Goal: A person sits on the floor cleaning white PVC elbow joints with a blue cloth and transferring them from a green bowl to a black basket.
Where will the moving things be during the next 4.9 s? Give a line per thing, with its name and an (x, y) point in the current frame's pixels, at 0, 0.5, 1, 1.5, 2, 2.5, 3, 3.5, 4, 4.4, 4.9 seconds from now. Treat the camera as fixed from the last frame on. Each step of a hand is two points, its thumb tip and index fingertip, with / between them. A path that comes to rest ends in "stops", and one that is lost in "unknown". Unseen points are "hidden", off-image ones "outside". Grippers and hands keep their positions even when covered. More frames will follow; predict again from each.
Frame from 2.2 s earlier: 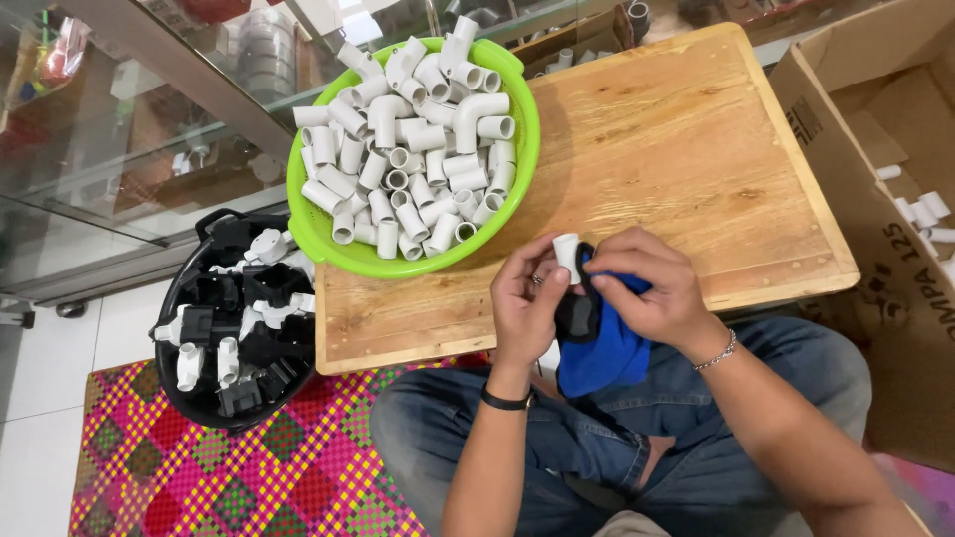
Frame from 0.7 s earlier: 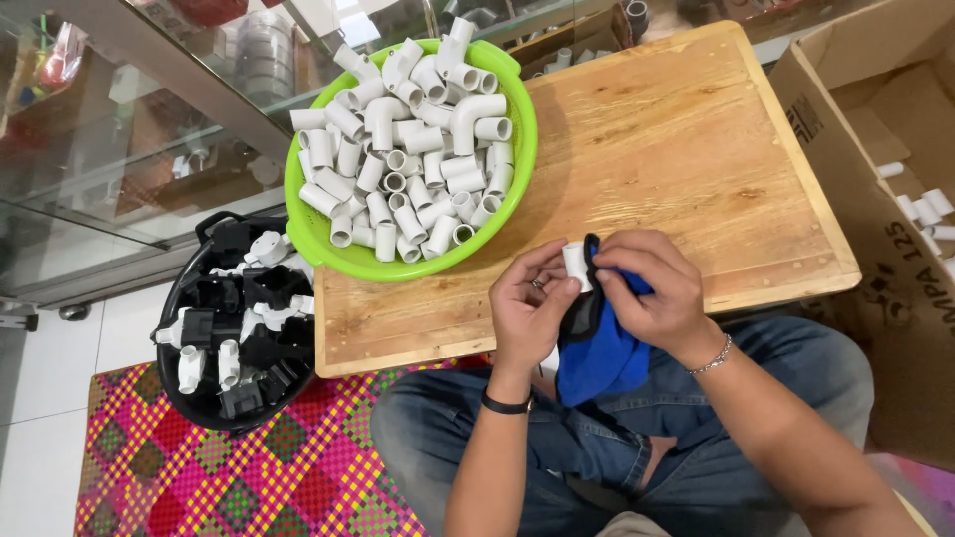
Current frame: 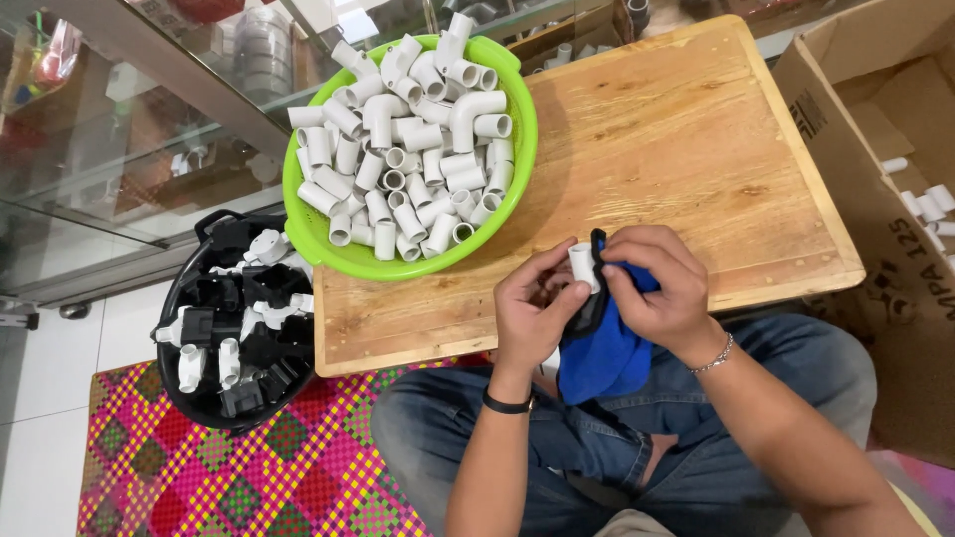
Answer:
left hand: (589, 289)/(570, 246) (581, 279)/(568, 239) (585, 271)/(574, 239) (578, 270)/(573, 241) (592, 274)/(591, 253) (600, 277)/(598, 249) (585, 268)/(573, 237) (588, 281)/(569, 251) (588, 274)/(561, 261) (585, 273)/(568, 258) (597, 280)/(575, 260)
right hand: (606, 258)/(605, 255) (593, 268)/(591, 267) (599, 270)/(596, 259) (595, 272)/(589, 267) (612, 247)/(600, 243) (616, 247)/(604, 242) (600, 257)/(593, 249) (598, 251)/(593, 245) (582, 275)/(583, 274) (590, 263)/(590, 263) (604, 255)/(612, 233)

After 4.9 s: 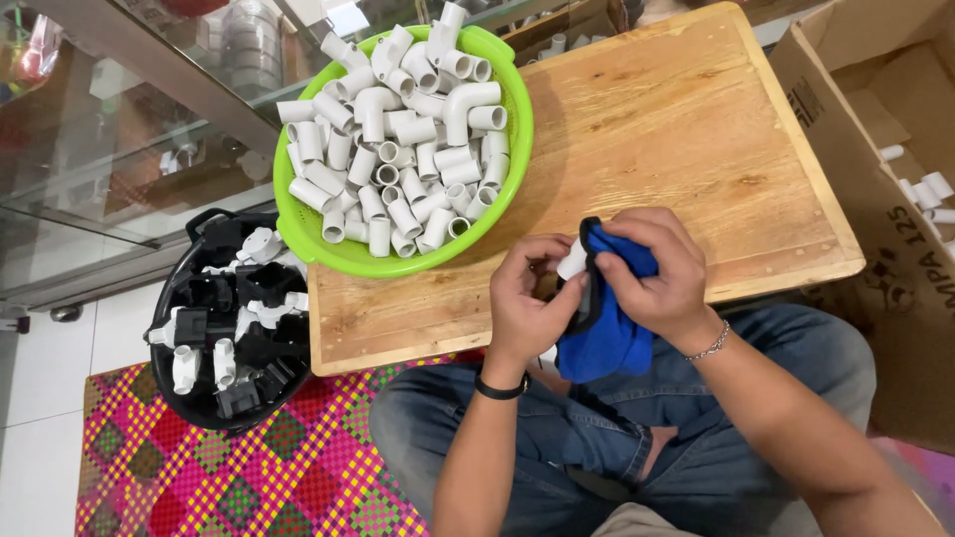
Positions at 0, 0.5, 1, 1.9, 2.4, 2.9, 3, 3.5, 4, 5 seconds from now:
short white PVC coupling: (573, 261) (582, 262) (579, 248) (566, 238) (565, 238) (571, 243) (573, 246) (583, 248) (567, 244) (570, 248)
left hand: (591, 274)/(568, 254) (595, 273)/(585, 246) (586, 264)/(577, 236) (571, 261)/(566, 232) (563, 259)/(557, 218) (571, 264)/(559, 221) (580, 273)/(565, 226) (589, 272)/(572, 226) (572, 274)/(553, 218) (580, 270)/(566, 234)
right hand: (598, 248)/(606, 226) (613, 237)/(605, 233) (600, 250)/(597, 245) (577, 265)/(582, 258) (583, 258)/(582, 256) (583, 267)/(583, 259) (593, 257)/(589, 251) (607, 225)/(598, 218) (588, 253)/(587, 248) (591, 246)/(586, 229)

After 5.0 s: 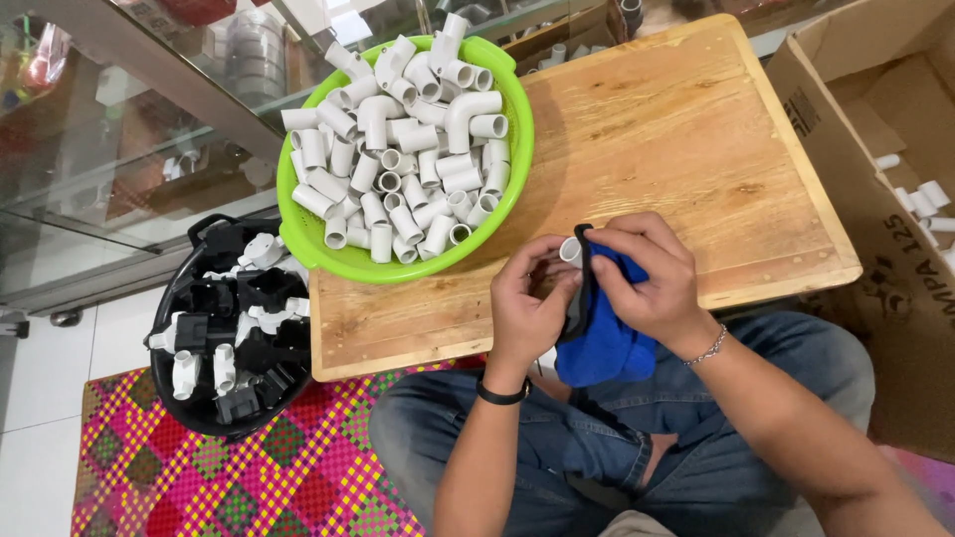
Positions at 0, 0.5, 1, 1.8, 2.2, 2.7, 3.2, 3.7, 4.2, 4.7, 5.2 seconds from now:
left hand: (581, 274)/(567, 239) (572, 273)/(554, 240) (578, 269)/(559, 244) (581, 274)/(560, 256) (578, 271)/(563, 258) (582, 273)/(555, 260) (579, 272)/(544, 232) (578, 278)/(556, 263) (592, 280)/(570, 261) (570, 269)/(560, 229) (581, 269)/(577, 236)
right hand: (592, 251)/(587, 234) (583, 262)/(580, 249) (597, 245)/(592, 231) (586, 242)/(582, 245) (581, 251)/(578, 257) (588, 245)/(588, 250) (599, 238)/(597, 241) (589, 247)/(584, 258) (616, 228)/(616, 229) (582, 253)/(579, 261) (605, 247)/(597, 239)

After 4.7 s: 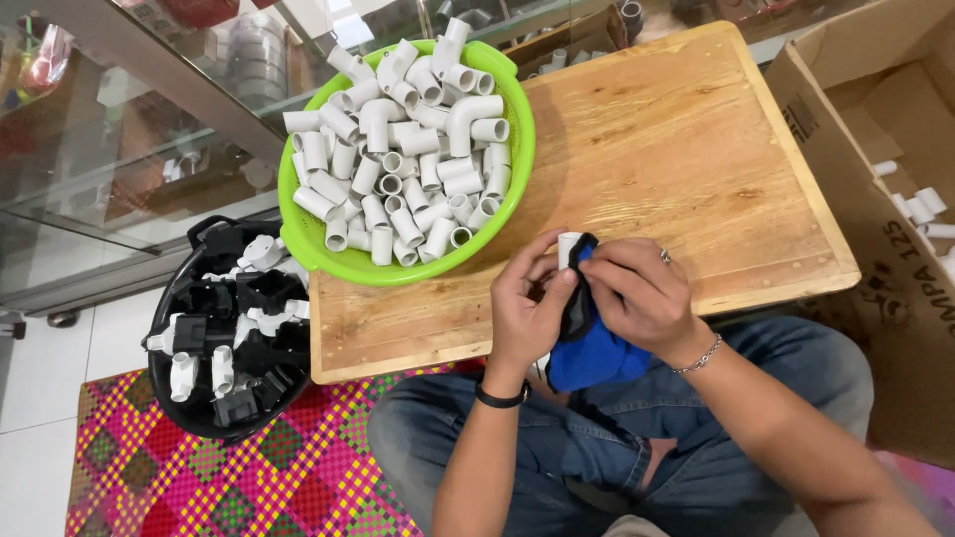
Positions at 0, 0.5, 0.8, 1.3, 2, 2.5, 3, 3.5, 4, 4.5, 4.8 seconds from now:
blue and grey cloth: (594, 340) (604, 335) (593, 336) (606, 285) (663, 245) (602, 270) (605, 269) (608, 309) (620, 331) stops
short white PVC coupling: (569, 251) (575, 261) (569, 264) (588, 201) hidden hidden hidden hidden hidden hidden hidden
white PVC elbow joint: (466, 113) (466, 113) (466, 113) (466, 113) (466, 113) (466, 113) (512, 168) (551, 214) (606, 268) (593, 260) (588, 265)
left hand: (571, 272)/(562, 232) (583, 272)/(579, 239) (577, 276)/(571, 245) (602, 215)/(588, 184) (629, 215)/(629, 165) (492, 188)/(500, 168) (501, 141)/(511, 93) (578, 254)/(565, 207) (597, 286)/(598, 251) (607, 289)/(592, 258) (608, 294)/(595, 260)
right hand: (583, 255)/(580, 264) (607, 250)/(598, 242) (611, 263)/(604, 256) (631, 186)/(627, 174) (675, 173)/(664, 155) (548, 167)/(535, 155) (555, 160)/(548, 150) (621, 233)/(619, 223) (627, 283)/(624, 261) (615, 271)/(611, 265) (619, 261)/(617, 249)

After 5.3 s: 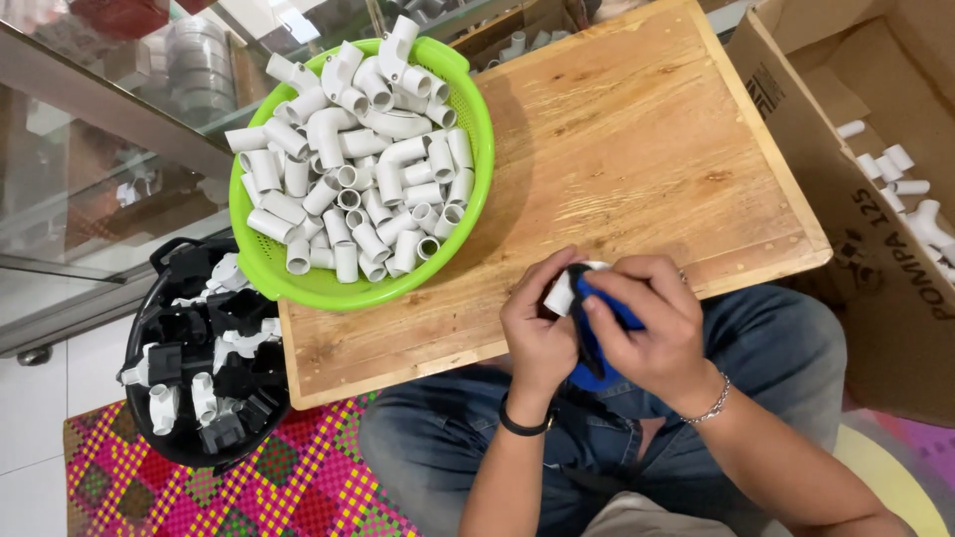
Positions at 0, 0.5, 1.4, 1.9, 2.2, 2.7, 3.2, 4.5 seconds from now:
blue and grey cloth: (600, 331) (605, 327) (592, 336) (581, 325) (577, 328) (580, 336) (588, 329) (598, 331)
white PVC elbow joint: (567, 288) (571, 290) (550, 287) (548, 289) (540, 276) (539, 270) (552, 290) (547, 286)
left hand: (589, 290)/(578, 254) (590, 293)/(575, 266) (563, 284)/(550, 263) (568, 280)/(554, 262) (563, 284)/(540, 249) (556, 286)/(541, 244) (562, 283)/(562, 250) (559, 285)/(548, 252)
right hand: (590, 291)/(586, 278) (590, 294)/(591, 287) (583, 271)/(580, 266) (564, 278)/(561, 274) (555, 285)/(553, 283) (554, 289)/(558, 290) (569, 271)/(567, 269) (567, 241)/(568, 238)

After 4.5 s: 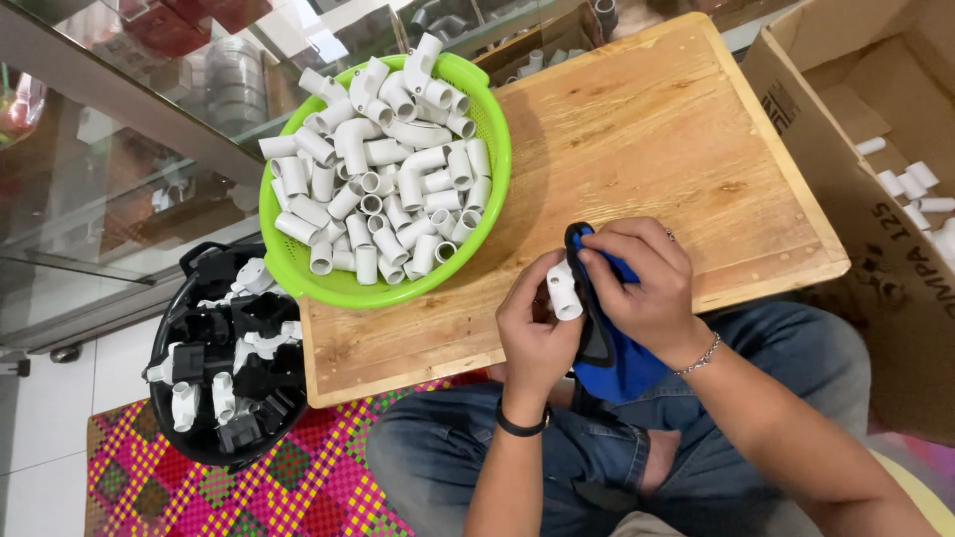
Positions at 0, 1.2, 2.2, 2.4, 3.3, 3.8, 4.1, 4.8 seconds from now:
blue and grey cloth: (612, 331) (605, 327) (594, 330) (605, 329) (591, 324) (594, 319) (600, 324) (587, 330)
white PVC elbow joint: (563, 289) (565, 273) (560, 262) (568, 263) (565, 258) (560, 262) (570, 279) (546, 263)
left hand: (574, 287)/(564, 254) (578, 290)/(559, 256) (563, 286)/(560, 251) (578, 294)/(563, 248) (575, 297)/(554, 248) (576, 300)/(555, 255) (584, 308)/(565, 262) (560, 294)/(532, 252)
right hand: (583, 244)/(584, 240) (591, 252)/(584, 243) (587, 266)/(579, 259) (598, 254)/(588, 243) (582, 278)/(573, 275) (578, 282)/(567, 276) (600, 256)/(582, 247) (578, 293)/(573, 288)

